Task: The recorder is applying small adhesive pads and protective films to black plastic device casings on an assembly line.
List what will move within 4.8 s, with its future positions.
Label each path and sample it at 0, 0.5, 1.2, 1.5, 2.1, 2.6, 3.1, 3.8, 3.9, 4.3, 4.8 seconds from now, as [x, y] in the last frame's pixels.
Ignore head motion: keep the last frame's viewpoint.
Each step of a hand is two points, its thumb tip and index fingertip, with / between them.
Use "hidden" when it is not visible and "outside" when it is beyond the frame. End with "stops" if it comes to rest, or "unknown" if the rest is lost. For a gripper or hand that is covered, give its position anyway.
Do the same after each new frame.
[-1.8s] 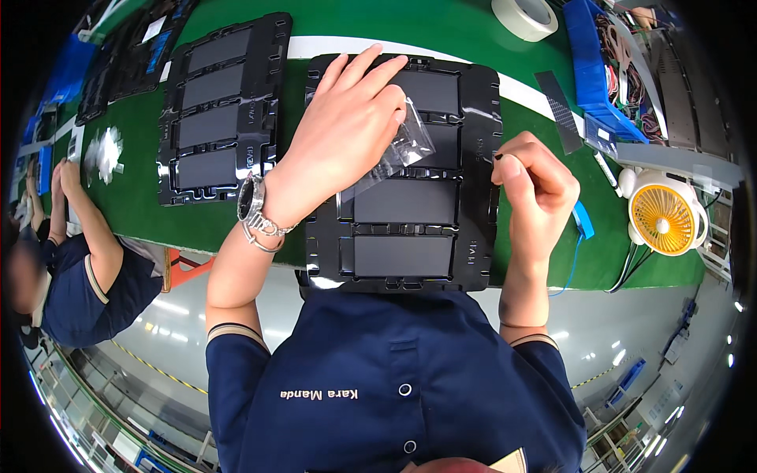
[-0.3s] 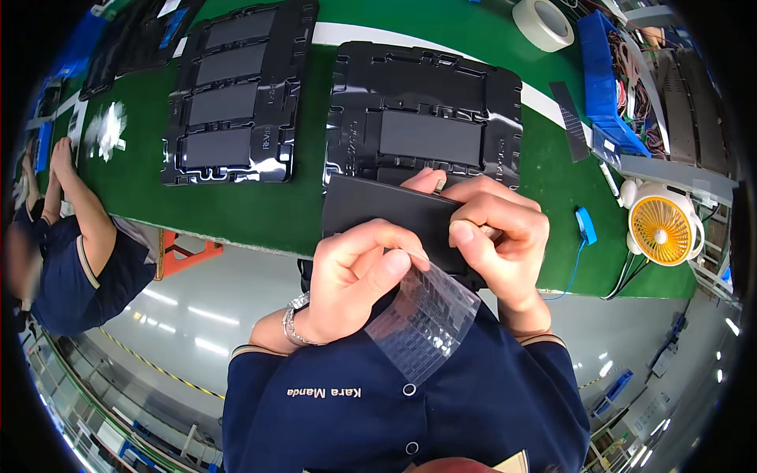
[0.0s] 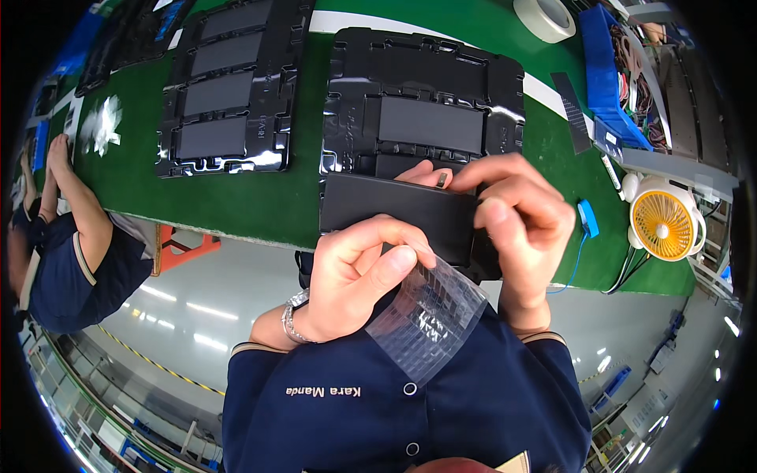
clear sheet of adhesive pads: [426, 319] [430, 324] [431, 323] [431, 323] [432, 323] [372, 277] [362, 233] [219, 199] [174, 186] [172, 135] [198, 127]
black plastic tray: [422, 154] [422, 154] [422, 154] [422, 154] [422, 154] [422, 154] [422, 154] [323, 93] [268, 86] [231, 77] [230, 75]
black rectangular device casing: [399, 210] [402, 219] [401, 220] [399, 221] [403, 223] [440, 119] [429, 76] outside outside [232, 17] [234, 19]
left hand: [415, 254]/[424, 254] [423, 265]/[428, 272] [424, 267]/[430, 269] [424, 265]/[430, 270] [427, 266]/[430, 272] [348, 210]/[359, 222] [341, 193]/[344, 195] [207, 142]/[222, 144] [159, 122]/[172, 134] [164, 105]/[171, 107] [169, 109]/[173, 108]
right hand: [476, 205]/[475, 209] [464, 196]/[461, 200] [456, 196]/[453, 197] [457, 195]/[454, 199] [454, 194]/[454, 198] [489, 137]/[489, 117] [477, 84]/[494, 63] [581, 124]/[573, 111] [574, 121]/[566, 109] [558, 114]/[549, 104] [546, 124]/[534, 119]

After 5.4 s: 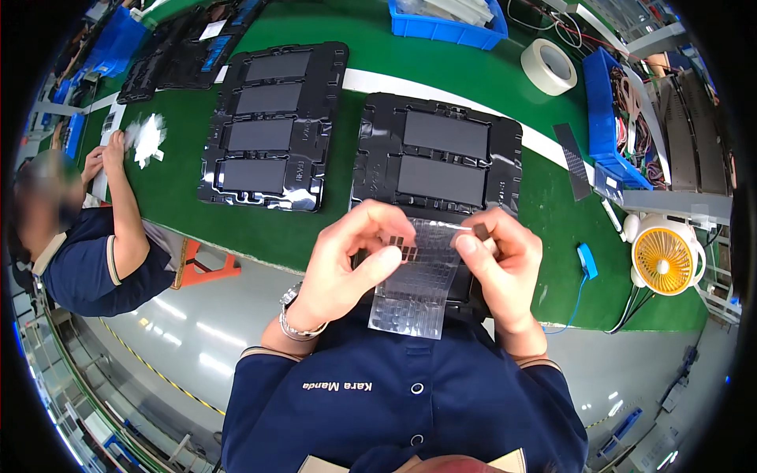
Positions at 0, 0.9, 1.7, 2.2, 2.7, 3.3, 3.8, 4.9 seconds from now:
clear sheet of adhesive pads: [414, 274] [428, 270] [418, 284] [410, 290] [424, 309] [426, 308] [417, 343] [438, 332]
black rectangular device casing: [435, 283] [435, 283] [435, 283] [435, 283] [439, 278] [426, 269] [402, 251] [405, 259]
left hand: [402, 248]/[407, 229] [410, 240]/[409, 235] [424, 258]/[423, 252] [397, 272]/[394, 267] [404, 302]/[403, 296] [401, 303]/[398, 292] [409, 299]/[419, 294] [429, 301]/[432, 292]
right hand: [454, 238]/[458, 238] [460, 269]/[469, 263] [438, 256]/[446, 252] [478, 254]/[486, 256] [470, 283]/[478, 285] [465, 286]/[475, 286] [444, 271]/[449, 268] [448, 241]/[448, 239]

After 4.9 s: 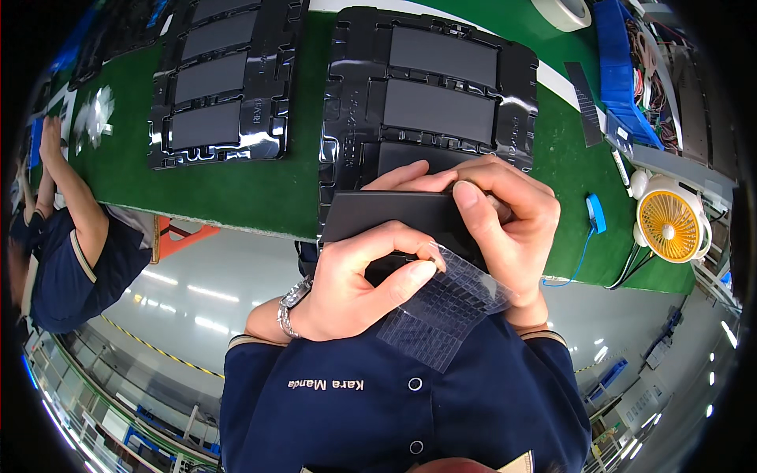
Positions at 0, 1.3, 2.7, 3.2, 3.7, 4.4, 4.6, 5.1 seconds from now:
clear sheet of adhesive pads: [444, 307] [426, 311] [420, 254] [417, 256] [416, 257] [420, 235] [429, 233] [453, 284]
black rectangular device casing: [400, 218] [404, 210] hidden hidden hidden [453, 240] stops
black rectangular device casing: [428, 158] [428, 158] [428, 158] [428, 158] [428, 158] [428, 158] [452, 177] [423, 195]
left hand: [431, 267]/[435, 256] [413, 260]/[422, 260] [413, 232]/[404, 222] [414, 235]/[408, 226] [415, 235]/[409, 225] [410, 198]/[408, 197] [417, 201]/[415, 199] [424, 264]/[427, 262]
right hand: [454, 188]/[454, 186] [458, 219]/[463, 198] [433, 226]/[441, 226] [425, 231]/[443, 231] [426, 232]/[446, 234] [506, 174]/[510, 181] [484, 180]/[491, 185] [472, 217]/[481, 216]

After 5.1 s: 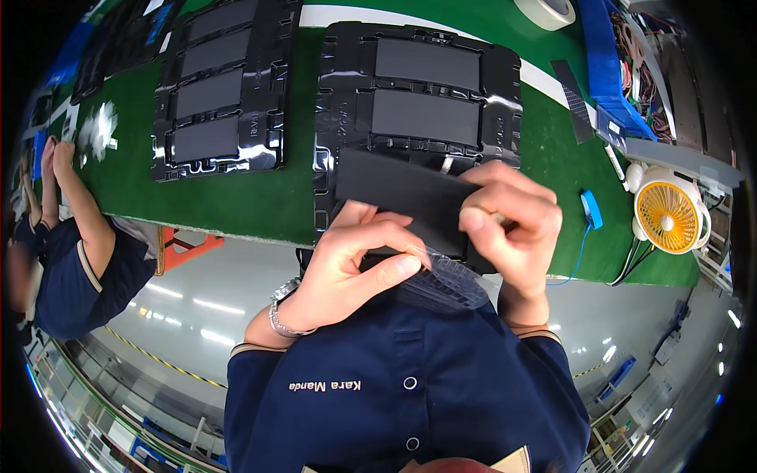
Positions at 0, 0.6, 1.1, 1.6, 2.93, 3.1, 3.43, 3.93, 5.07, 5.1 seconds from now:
clear sheet of adhesive pads: [445, 281] [442, 309] [442, 308] [442, 309] [383, 227] [400, 230] [390, 247] [393, 240] [404, 237] [405, 239]
black rectangular device casing: [408, 196] [384, 218] [382, 221] [383, 222] [424, 174] [423, 167] stops
left hand: [415, 263]/[419, 261] [414, 273]/[417, 274] [417, 277]/[419, 271] [419, 280]/[422, 273] [344, 200]/[348, 193] [364, 199]/[372, 194] [404, 228]/[404, 197] [413, 215]/[411, 201] [417, 215]/[414, 205] [417, 215]/[416, 205]
right hand: [459, 216]/[468, 215] [452, 201]/[448, 199] [445, 206]/[444, 205] [446, 205]/[446, 205] [471, 179]/[482, 154] [441, 209]/[449, 179] [426, 211]/[432, 193] [429, 208]/[439, 202] [431, 211]/[449, 208] [433, 209]/[451, 206]

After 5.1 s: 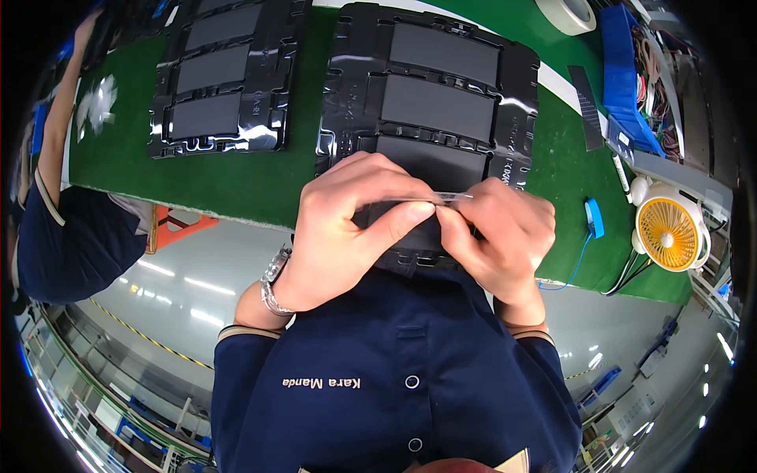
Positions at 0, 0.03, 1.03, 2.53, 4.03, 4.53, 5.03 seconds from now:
clear sheet of adhesive pads: [408, 232] [409, 234] hidden [425, 267] [351, 198] [388, 202] [388, 191]
black rectangular device casing: [436, 108] [436, 108] [449, 99] [390, 201] [455, 112] [442, 109] [442, 109]
left hand: [423, 210]/[421, 199] [423, 209]/[422, 199] [401, 171]/[399, 162] [429, 259]/[439, 250] [350, 171]/[359, 164] [387, 178]/[391, 162] [404, 194]/[397, 183]
right hand: [438, 206]/[457, 205] [439, 205]/[460, 203] [485, 135]/[493, 139] [451, 178]/[449, 174] [503, 120]/[502, 103] [442, 199]/[454, 194] [425, 195]/[441, 192]

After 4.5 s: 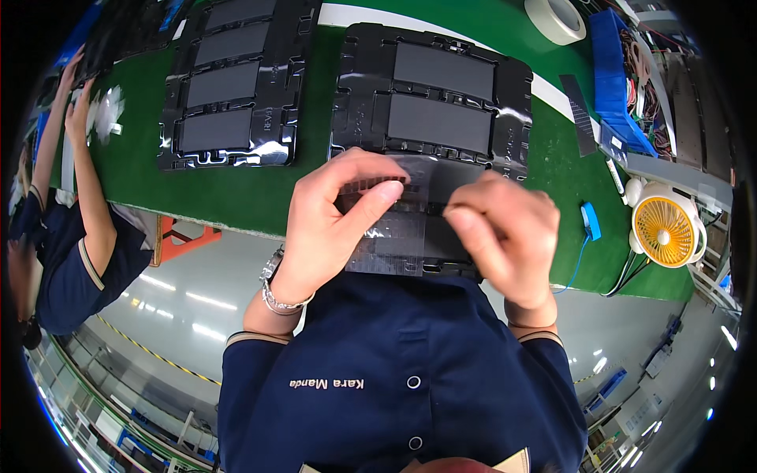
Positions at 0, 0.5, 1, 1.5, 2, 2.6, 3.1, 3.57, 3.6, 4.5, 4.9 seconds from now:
clear sheet of adhesive pads: [396, 213] [396, 202] [401, 204] [425, 116] [454, 107] [433, 258] [434, 275] [438, 274] [438, 274] [438, 275] [425, 264]
black rectangular device casing: [444, 72] [444, 72] [444, 72] [444, 72] [465, 78] [410, 169] [399, 206] [398, 213] [398, 213] [400, 215] [401, 198]
left hand: [395, 190]/[398, 175] [412, 204]/[405, 194] [416, 205]/[410, 195] [422, 105]/[411, 98] [437, 101]/[428, 95] [435, 228]/[444, 225] [436, 260]/[445, 252] [437, 262]/[446, 249] [436, 261]/[446, 248] [435, 259]/[443, 249] [420, 236]/[426, 235]
right hand: [447, 208]/[457, 203] [430, 205]/[445, 202] [429, 202]/[444, 203] [495, 182]/[504, 189] [514, 97]/[520, 104] [473, 196]/[480, 198] [473, 185]/[465, 178] [465, 188]/[460, 186] [465, 188]/[460, 186] [458, 187]/[465, 183] [451, 198]/[458, 173]

